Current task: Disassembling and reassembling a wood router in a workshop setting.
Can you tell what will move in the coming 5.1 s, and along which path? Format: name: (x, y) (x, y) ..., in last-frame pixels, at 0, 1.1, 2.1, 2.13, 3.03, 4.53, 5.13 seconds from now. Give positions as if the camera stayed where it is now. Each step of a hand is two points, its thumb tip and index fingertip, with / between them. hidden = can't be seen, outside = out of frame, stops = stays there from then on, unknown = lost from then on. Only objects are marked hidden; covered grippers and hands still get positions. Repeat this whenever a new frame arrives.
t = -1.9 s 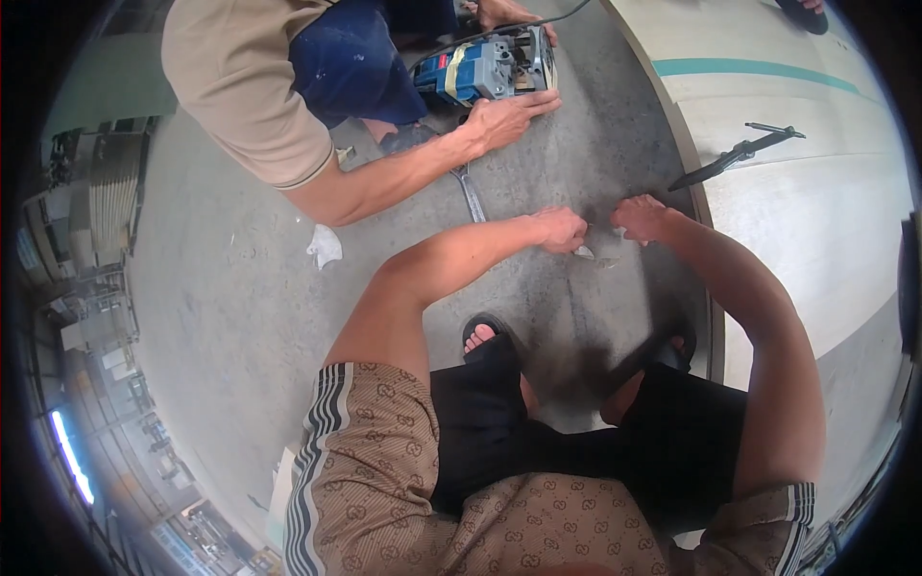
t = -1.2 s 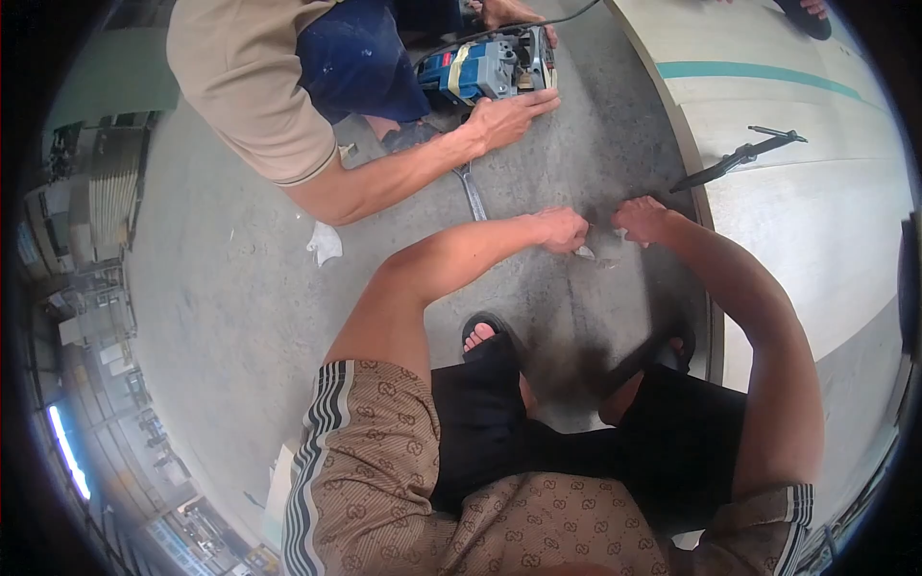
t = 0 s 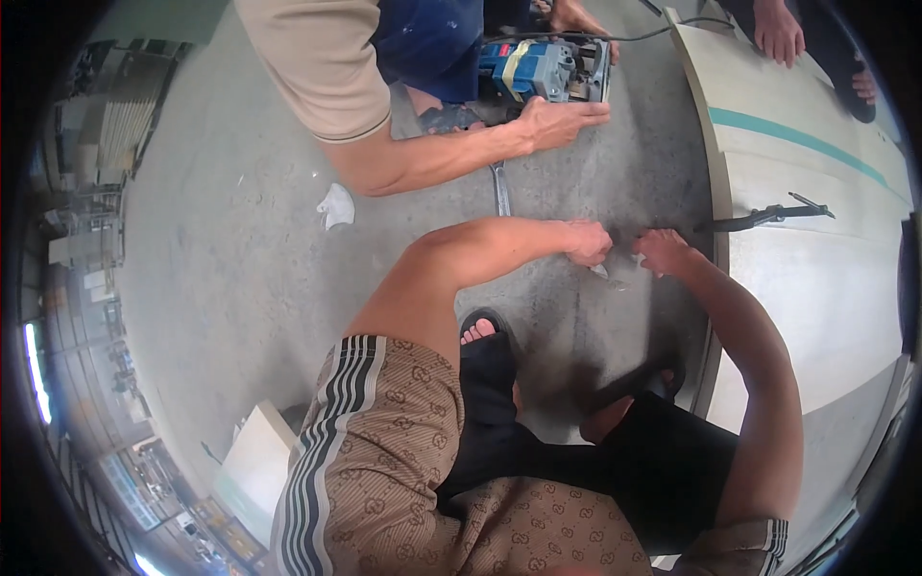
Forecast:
left hand: (598, 260)/(596, 257) (577, 235)/(575, 234) (588, 237)/(583, 231) (588, 236)/(583, 231) (583, 233)/(579, 229) (539, 132)/(542, 139) (524, 368)/(526, 363)

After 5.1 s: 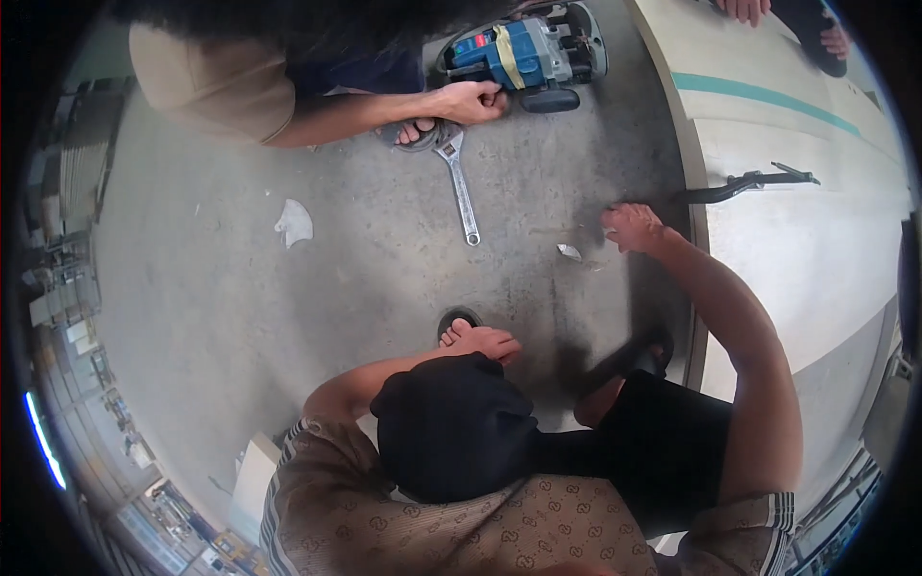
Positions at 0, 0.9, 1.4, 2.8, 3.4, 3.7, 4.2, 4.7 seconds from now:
left hand: (507, 361)/(509, 355) (507, 349)/(504, 344) (506, 352)/(501, 348) (505, 347)/(500, 343) (502, 351)/(498, 346) (479, 346)/(473, 343) (499, 344)/(495, 341) (489, 348)/(486, 345)
right hand: (612, 239)/(610, 223) (570, 251)/(563, 241) (569, 247)/(559, 240) (569, 250)/(557, 238) (567, 246)/(556, 238) (552, 246)/(538, 236) (565, 248)/(554, 238) (553, 244)/(548, 237)

